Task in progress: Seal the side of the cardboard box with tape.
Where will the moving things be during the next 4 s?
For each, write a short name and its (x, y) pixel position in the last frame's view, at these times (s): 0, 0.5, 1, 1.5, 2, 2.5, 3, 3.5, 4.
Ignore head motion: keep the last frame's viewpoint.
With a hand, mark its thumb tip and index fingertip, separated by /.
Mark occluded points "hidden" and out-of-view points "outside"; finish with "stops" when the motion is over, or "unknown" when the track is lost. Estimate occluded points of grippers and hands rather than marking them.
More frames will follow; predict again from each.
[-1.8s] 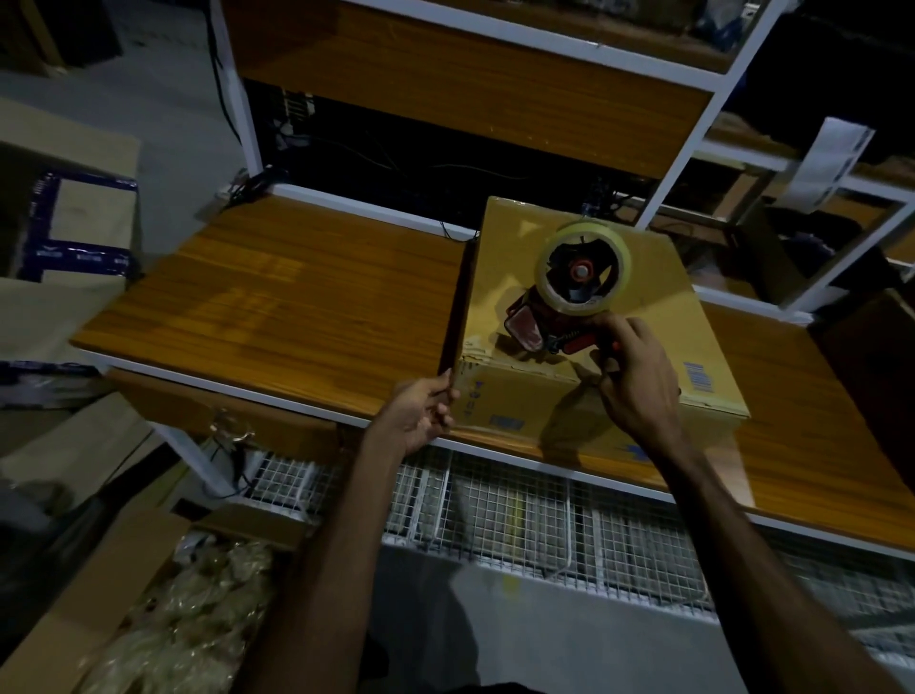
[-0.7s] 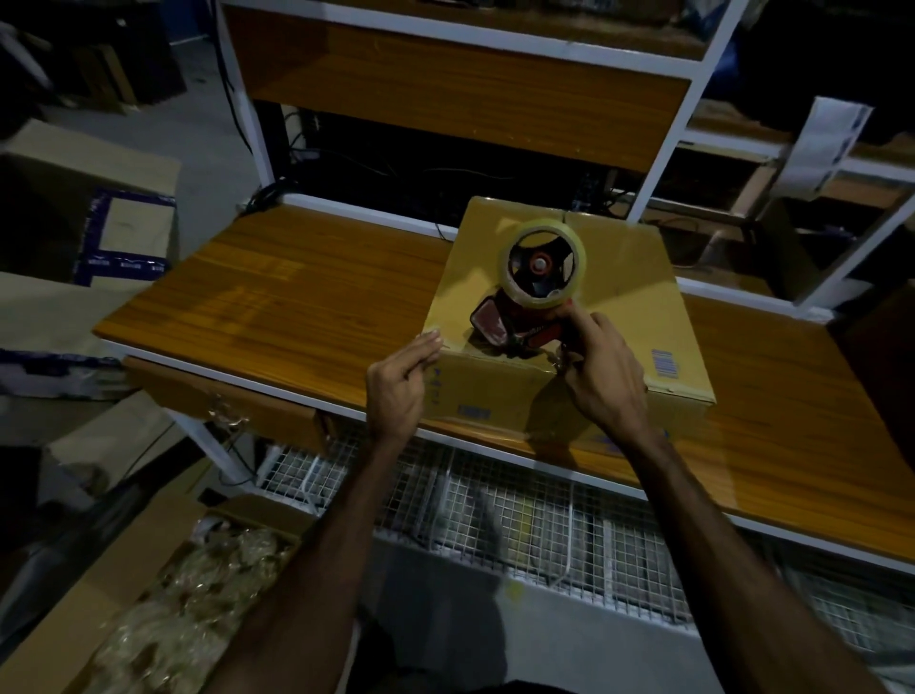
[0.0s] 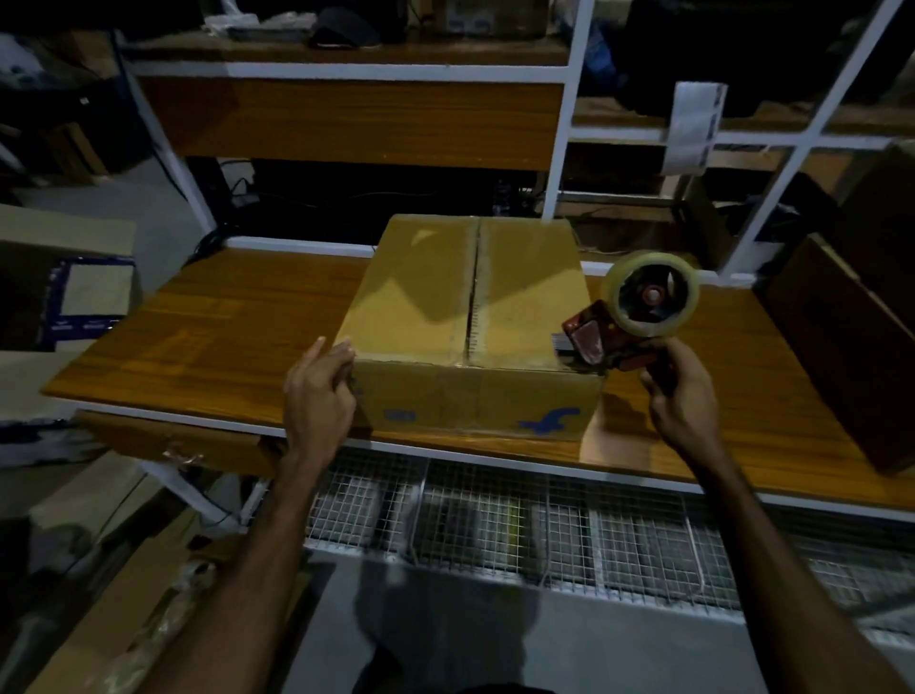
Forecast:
red tape dispenser with tape roll: (632, 321) (627, 320) (631, 320) (678, 364) (634, 378) (670, 378) (637, 368) (643, 377) (643, 377)
left hand: (340, 376)/(347, 348) (546, 374)/(554, 366) (536, 382)/(549, 356) (507, 371)/(516, 349) (510, 370)/(514, 349) (518, 372)/(519, 348) (544, 383)/(548, 356) stops
right hand: (649, 377)/(639, 350) (647, 378)/(641, 346) (658, 379)/(651, 345) (732, 405)/(715, 380) (680, 417)/(657, 382) (678, 414)/(677, 375) (642, 407)/(639, 375) (584, 389)/(577, 378) (572, 392)/(571, 390)

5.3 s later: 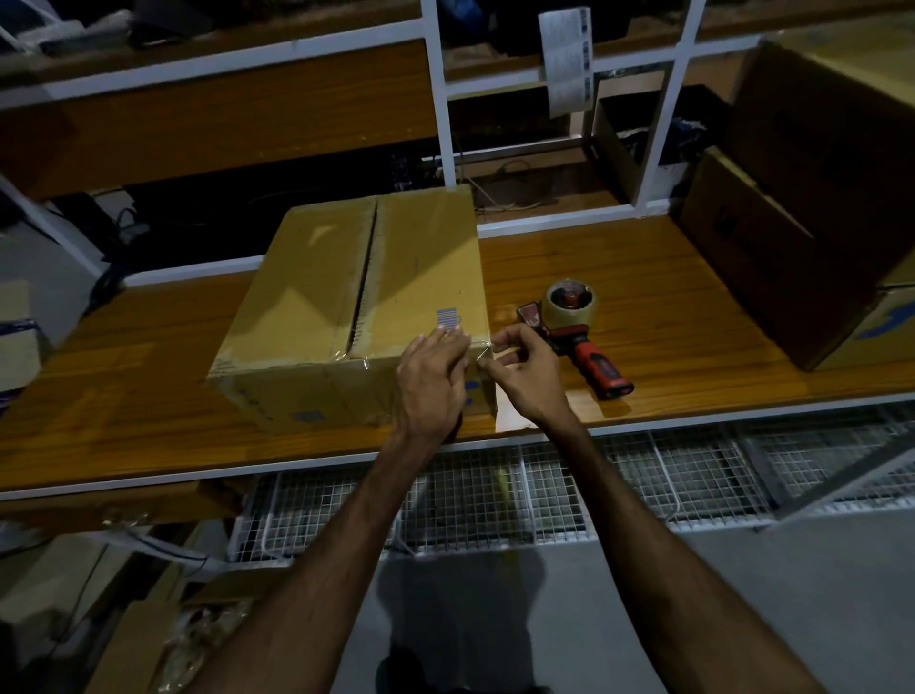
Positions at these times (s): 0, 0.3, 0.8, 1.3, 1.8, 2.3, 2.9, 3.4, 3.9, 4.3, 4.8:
left hand: (459, 363)/(463, 336) (444, 377)/(462, 333) (428, 377)/(447, 330) (420, 374)/(447, 336) (176, 417)/(179, 363) (198, 414)/(212, 369) (235, 397)/(229, 354) (253, 412)/(200, 357) (208, 394)/(192, 361) (226, 373)/(224, 351) (227, 381)/(226, 354)
right hand: (482, 359)/(495, 344) (500, 361)/(482, 335) (506, 364)/(479, 353) (521, 380)/(500, 365) (405, 332)/(390, 325) (299, 346)/(274, 343) (310, 353)/(284, 342) (311, 355)/(285, 343) (287, 349)/(277, 344) (255, 362)/(274, 345) (303, 377)/(286, 346)

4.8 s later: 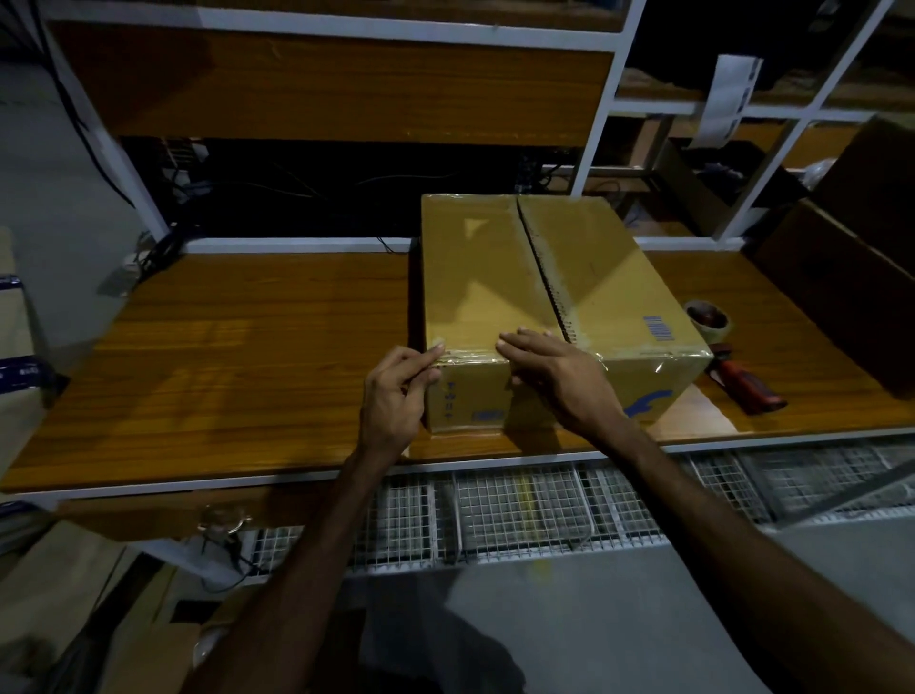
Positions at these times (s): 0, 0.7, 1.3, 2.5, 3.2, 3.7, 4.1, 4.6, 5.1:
left hand: (433, 371)/(437, 342) (560, 361)/(557, 356) (554, 364)/(553, 355) (534, 367)/(540, 354) (444, 381)/(471, 344) (594, 359)/(588, 329) (562, 302)/(552, 275) (520, 216)/(510, 196) (509, 216)/(505, 209)
right hand: (519, 373)/(501, 340) (586, 361)/(584, 354) (683, 360)/(691, 354) (702, 358)/(700, 356) (715, 382)/(700, 343) (620, 349)/(595, 350) (601, 315)/(601, 336) (573, 307)/(580, 322) (512, 223)/(508, 203)

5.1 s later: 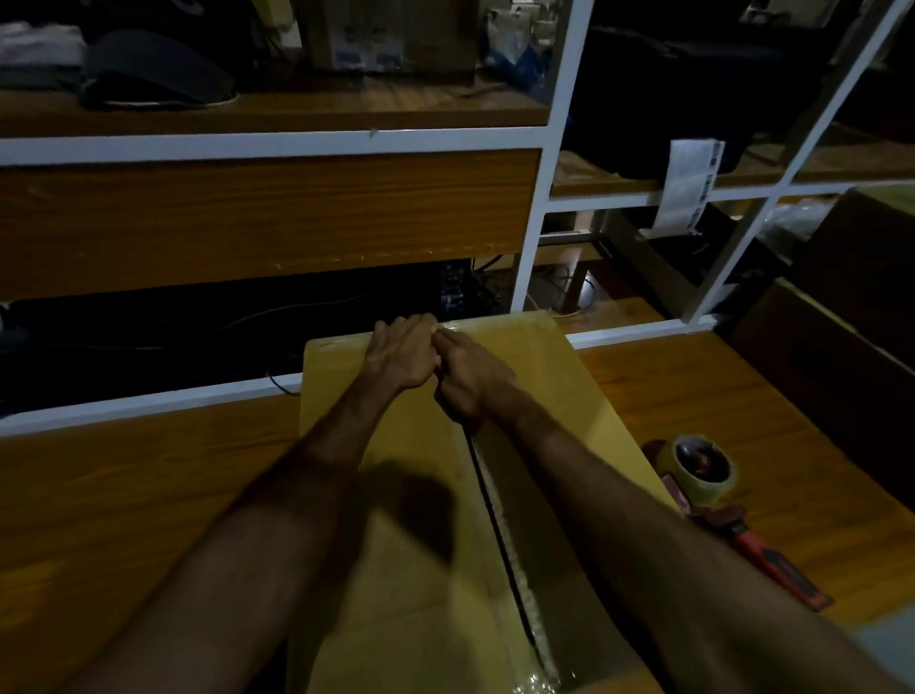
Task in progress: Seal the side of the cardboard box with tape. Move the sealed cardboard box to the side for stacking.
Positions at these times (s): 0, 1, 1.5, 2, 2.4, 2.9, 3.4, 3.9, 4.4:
yellow-brown cardboard box: (479, 508) (479, 508) (493, 554) (505, 582) outside outside outside outside outside
left hand: (435, 349)/(431, 336) (361, 345)/(342, 333) outside/(286, 625) outside outside outside outside outside outside
right hand: (437, 372)/(430, 338) (528, 349)/(540, 330) (672, 586)/(673, 509) (749, 689)/(705, 610) outside outside unknown

